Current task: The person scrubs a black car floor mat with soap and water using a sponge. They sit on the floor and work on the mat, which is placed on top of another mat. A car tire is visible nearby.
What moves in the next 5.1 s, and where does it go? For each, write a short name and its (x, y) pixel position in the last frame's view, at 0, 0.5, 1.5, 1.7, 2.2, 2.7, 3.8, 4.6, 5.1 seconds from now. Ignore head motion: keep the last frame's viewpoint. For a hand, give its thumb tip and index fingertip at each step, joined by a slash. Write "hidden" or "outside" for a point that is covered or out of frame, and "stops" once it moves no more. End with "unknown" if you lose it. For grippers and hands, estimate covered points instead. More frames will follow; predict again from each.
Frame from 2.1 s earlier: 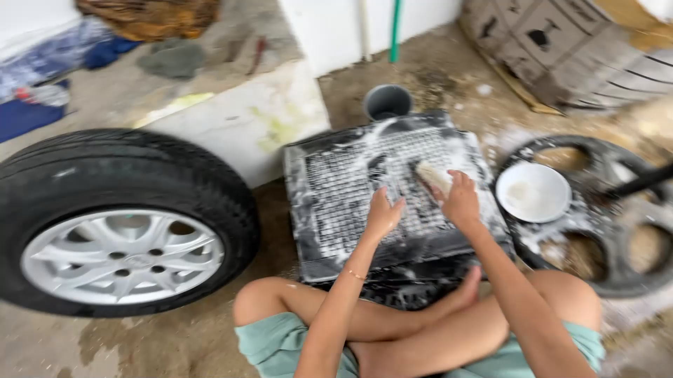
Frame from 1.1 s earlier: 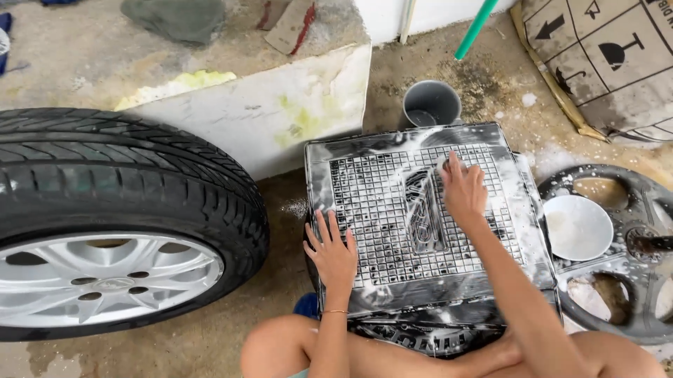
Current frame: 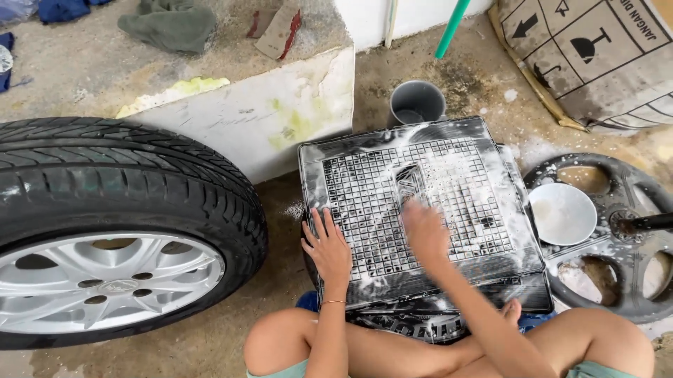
small wooden scrub brush: (416, 210) (435, 225) (407, 211) (392, 245) (398, 262) (399, 242) (393, 130) (352, 142) (385, 144)
left hand: (336, 228)/(326, 209) (336, 228)/(325, 209) (333, 232)/(324, 209) (332, 233)/(325, 209) (335, 232)/(323, 209) (333, 230)/(325, 208) (340, 205)/(322, 185) stops
right hand: (409, 221)/(413, 205) (436, 240)/(433, 223) (406, 219)/(402, 206) (381, 251)/(376, 235) (387, 262)/(380, 267) (395, 250)/(383, 233) (378, 134)/(388, 133) (340, 144)/(352, 133) (372, 146)/(385, 130)

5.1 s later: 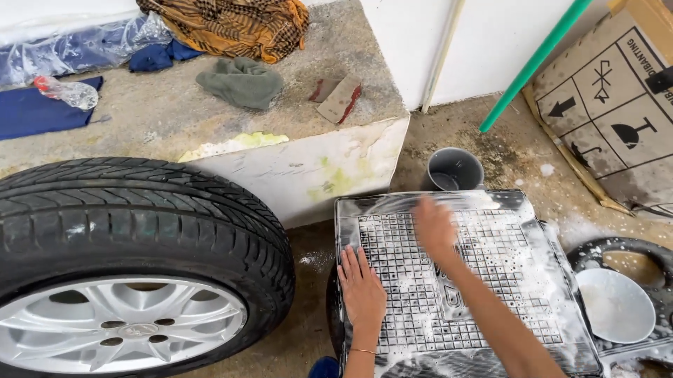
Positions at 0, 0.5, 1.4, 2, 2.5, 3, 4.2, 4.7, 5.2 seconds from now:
small wooden scrub brush: (426, 210) (444, 239) (526, 302) (492, 338) (487, 346) (521, 343) (564, 332) (460, 329) (433, 329)
left hand: (374, 270)/(359, 248) (374, 272)/(359, 249) (376, 272)/(363, 250) (407, 306)/(382, 284) (404, 319)/(389, 294) stops
right hand: (413, 211)/(427, 195) (457, 253)/(441, 228) (514, 298)/(529, 288) (478, 345)/(494, 327) (482, 357)/(488, 336) (506, 333)/(523, 331) (550, 329)/(572, 320) (449, 337)/(449, 317) (435, 344)/(431, 321)

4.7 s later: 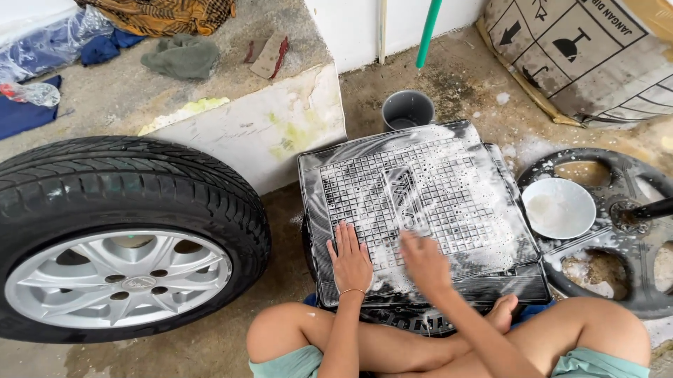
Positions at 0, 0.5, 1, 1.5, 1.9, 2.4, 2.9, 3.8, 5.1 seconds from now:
small wooden scrub brush: (413, 244) (392, 249) (483, 227) (482, 225) (390, 252) (416, 243) (484, 234) (397, 263) (392, 261)
right hand: (404, 251)/(403, 235) (394, 260)/(389, 242) (469, 232)/(477, 220) (476, 232)/(482, 216) (391, 263)/(381, 243) (412, 253)/(415, 233) (470, 234)/(483, 221) (386, 272)/(384, 250) (379, 272)/(380, 252)

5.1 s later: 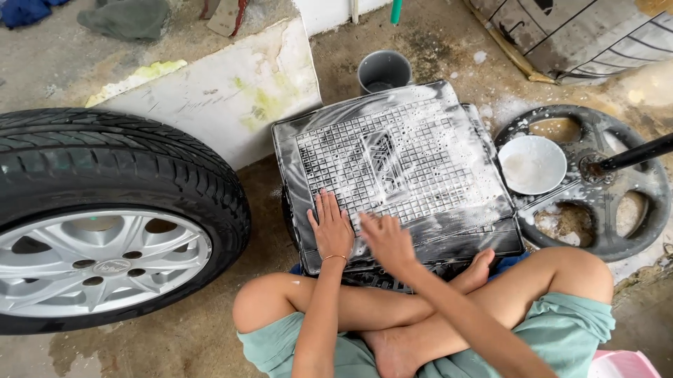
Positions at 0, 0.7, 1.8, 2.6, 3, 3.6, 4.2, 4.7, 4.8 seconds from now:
small wooden scrub brush: (373, 224) (392, 217) (440, 193) (338, 229) (499, 182) (361, 222) (385, 215) (477, 194) (499, 187)
left hand: (344, 211)/(331, 193) (342, 211)/(330, 192) (291, 211)/(294, 201) (306, 211)/(299, 201) stops
right hand: (361, 235)/(361, 216) (387, 226)/(389, 212) (436, 206)/(440, 188) (330, 237)/(325, 218) (487, 177)/(505, 170) (357, 229)/(352, 214) (384, 225)/(383, 204) (466, 189)/(481, 181) (491, 181)/(503, 176)

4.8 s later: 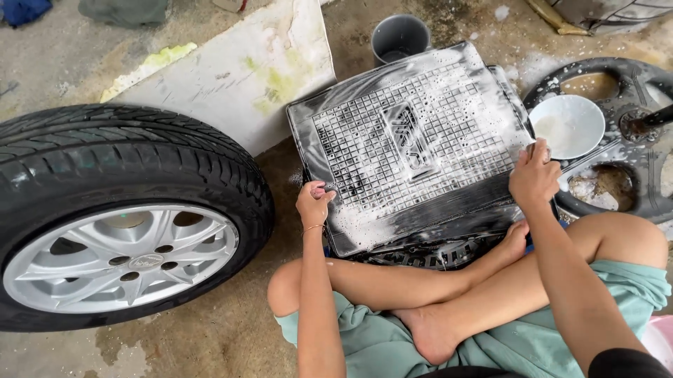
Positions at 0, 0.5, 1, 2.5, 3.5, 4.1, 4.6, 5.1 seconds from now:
small wooden scrub brush: (534, 156) (382, 206) (473, 167) (493, 170) (472, 185) (405, 208) (382, 202) (422, 181)
left hand: (333, 192)/(325, 185) (334, 194)/(323, 185) (334, 193)/(323, 184) (335, 192)/(313, 191) (335, 187)/(312, 193) (334, 193)/(313, 191) (319, 182)/(316, 192) (319, 186)/(315, 190)
right hand: (525, 151)/(538, 145) (378, 213)/(365, 192) (464, 167)/(476, 157) (478, 177)/(509, 159) (472, 201)/(473, 170) (408, 224)/(398, 214) (373, 213)/(376, 188) (412, 196)/(416, 171)

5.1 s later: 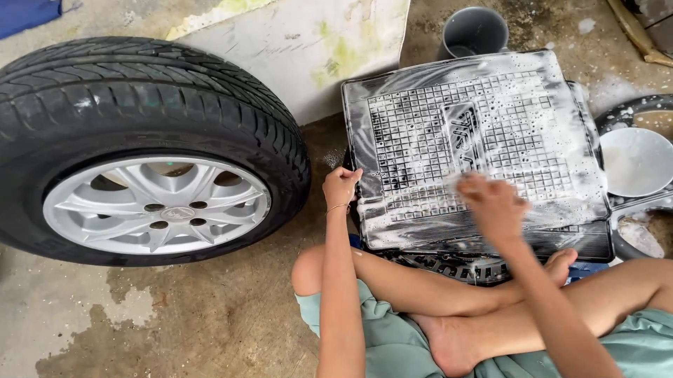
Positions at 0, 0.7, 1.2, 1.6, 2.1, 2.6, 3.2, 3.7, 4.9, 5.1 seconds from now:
small wooden scrub brush: (473, 189) (388, 196) (402, 207) (430, 208) (369, 228) (521, 209) (417, 231) (468, 219) (608, 191) (544, 199)
left hand: (361, 173)/(355, 177) (356, 172)/(353, 177) (359, 171)/(357, 177) (359, 171)/(355, 176) (360, 171)/(355, 177) (364, 194)/(357, 192) (363, 193)/(356, 190) (366, 192)/(350, 185) (487, 191)/(474, 166) (487, 189)/(473, 165)
right hand: (459, 202)/(469, 178) (381, 211)/(380, 187) (407, 215)/(403, 198) (429, 224)/(422, 202) (368, 243)/(361, 219) (514, 221)/(525, 192) (419, 249)/(407, 226) (468, 232)/(464, 207) (604, 203)/(608, 177) (531, 209)/(529, 196)

